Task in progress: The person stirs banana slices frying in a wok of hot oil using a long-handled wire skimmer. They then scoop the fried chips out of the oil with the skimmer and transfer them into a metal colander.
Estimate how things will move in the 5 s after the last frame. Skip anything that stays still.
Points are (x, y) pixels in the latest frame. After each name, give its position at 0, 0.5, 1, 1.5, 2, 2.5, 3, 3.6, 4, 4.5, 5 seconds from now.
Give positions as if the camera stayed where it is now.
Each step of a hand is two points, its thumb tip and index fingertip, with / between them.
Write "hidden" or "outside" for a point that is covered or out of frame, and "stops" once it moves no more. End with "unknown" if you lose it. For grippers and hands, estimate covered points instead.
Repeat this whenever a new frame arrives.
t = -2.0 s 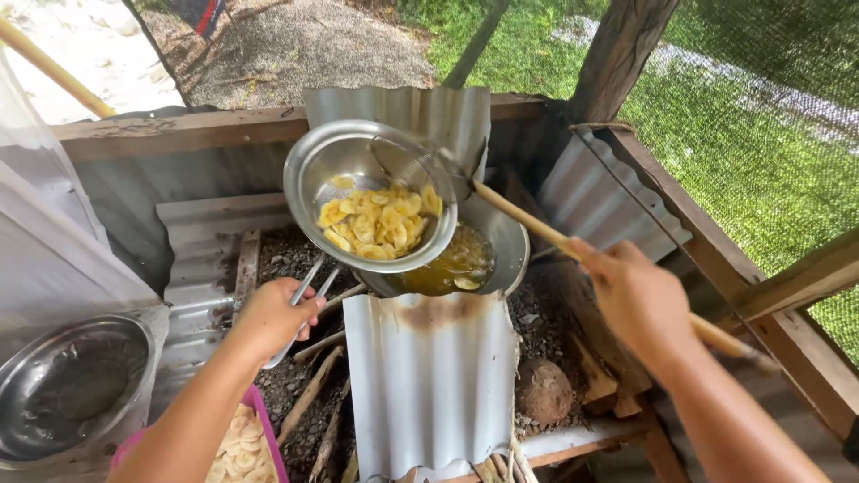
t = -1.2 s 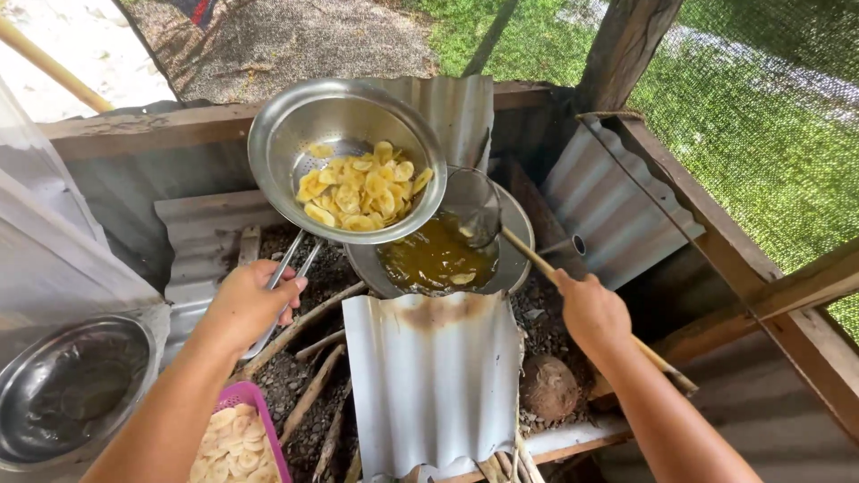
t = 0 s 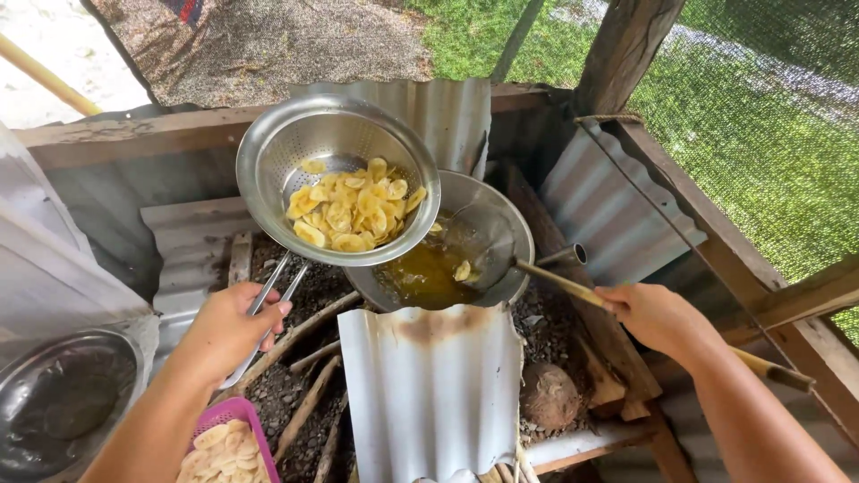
metal colander with wire handle: (338, 181) (329, 183) (325, 191) (317, 191) (373, 199) (405, 190) (426, 200) (410, 184) (410, 164) (400, 177) (408, 185)
wire skimmer with long wooden handle: (476, 248) (478, 188) (439, 231) (475, 161) (406, 164) (430, 200) (435, 178) (464, 179) (484, 156) (484, 156) (468, 185)
batch of golden fried banana chips: (352, 208) (343, 211) (340, 217) (331, 217) (381, 226) (405, 221) (426, 231) (411, 215) (418, 198) (408, 213) (406, 221)
left hand: (287, 307)/(280, 306) (280, 313)/(274, 311) (277, 318)/(271, 317) (267, 319)/(261, 317) (318, 321)/(312, 320) (355, 315)/(347, 314) (371, 322)/(362, 321) (359, 310)/(348, 309) (369, 289)/(361, 290) (368, 300)/(360, 302) (363, 302)/(353, 304)
right hand: (609, 301)/(596, 288) (614, 267)/(601, 248) (559, 284)/(550, 273) (637, 258)/(624, 243) (586, 319)/(579, 287) (598, 351)/(591, 319) (594, 316)/(583, 292) (618, 360)/(617, 326) (622, 365)/(626, 333) (615, 363)/(619, 333) (604, 381)/(606, 347)

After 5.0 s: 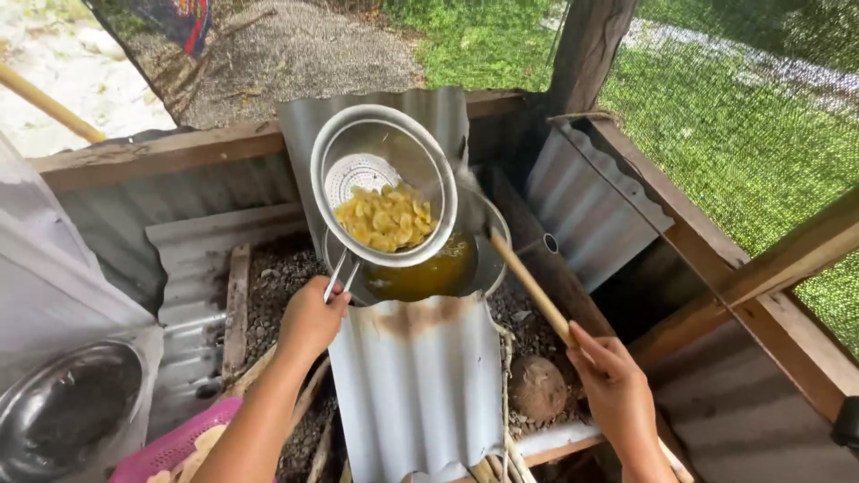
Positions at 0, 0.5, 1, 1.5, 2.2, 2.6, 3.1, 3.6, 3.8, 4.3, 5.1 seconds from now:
metal colander with wire handle: (384, 185) (377, 185) (371, 187) (387, 183) (399, 186) (374, 204) (116, 264) outside (15, 393) (49, 408) (44, 405)
wire skimmer with long wooden handle: (436, 181) (383, 204) (480, 138) (503, 133) (537, 149) (522, 149) (507, 165) (483, 167) (481, 176) (491, 194) (468, 203)
batch of golden fried banana chips: (384, 219) (386, 216) (384, 217) (399, 209) (407, 214) (394, 228) (169, 283) (27, 398) (71, 388) (93, 401) (88, 398)
left hand: (347, 295)/(338, 297) (349, 304)/(343, 304) (347, 294)/(343, 296) (356, 292)/(354, 295) (358, 291)/(353, 290) (340, 310)/(339, 312) (86, 436)/(97, 437) outside (64, 464)/(65, 477) (102, 476)/outside (217, 454)/(184, 442)
right hand: (571, 354)/(572, 323) (530, 344)/(526, 315) (581, 333)/(585, 303) (582, 340)/(586, 313) (589, 356)/(595, 330) (579, 359)/(586, 331) (565, 357)/(570, 334) (546, 356)/(553, 332) (547, 364)/(555, 336) (558, 376)/(568, 350) (541, 367)/(549, 343)

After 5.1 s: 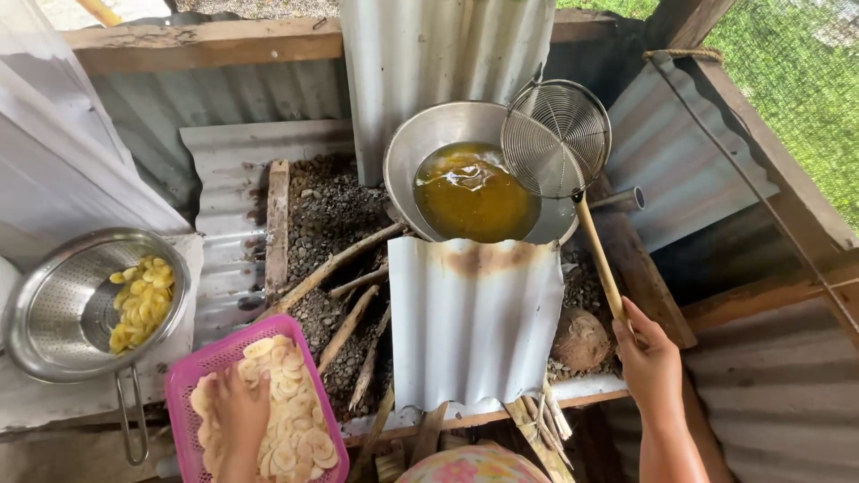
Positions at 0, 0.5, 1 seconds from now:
wire skimmer with long wooden handle: (556, 138) (575, 150) (574, 160)
left hand: (268, 370)/(235, 356) (297, 405)/(248, 372) (300, 416)/(257, 374)
right hand: (615, 324)/(625, 300) (631, 340)/(642, 316) (632, 351)/(640, 327)

